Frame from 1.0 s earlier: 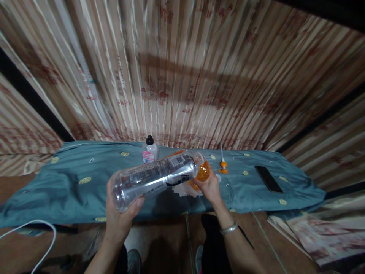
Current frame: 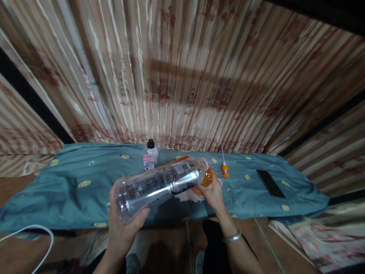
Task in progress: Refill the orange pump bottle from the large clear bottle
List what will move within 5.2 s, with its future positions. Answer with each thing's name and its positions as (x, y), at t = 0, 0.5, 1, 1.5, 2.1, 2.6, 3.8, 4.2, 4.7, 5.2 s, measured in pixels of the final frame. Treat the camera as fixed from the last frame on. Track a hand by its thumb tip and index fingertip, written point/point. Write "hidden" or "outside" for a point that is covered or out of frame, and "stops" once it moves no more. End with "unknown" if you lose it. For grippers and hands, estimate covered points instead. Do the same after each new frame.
left hand: (146, 202)/(126, 179) (148, 201)/(125, 179) (149, 200)/(127, 180) (150, 200)/(127, 179) (154, 203)/(127, 178) (152, 207)/(127, 178) (151, 210)/(130, 182) (154, 206)/(129, 182) (154, 208)/(132, 180) (153, 209)/(128, 181)

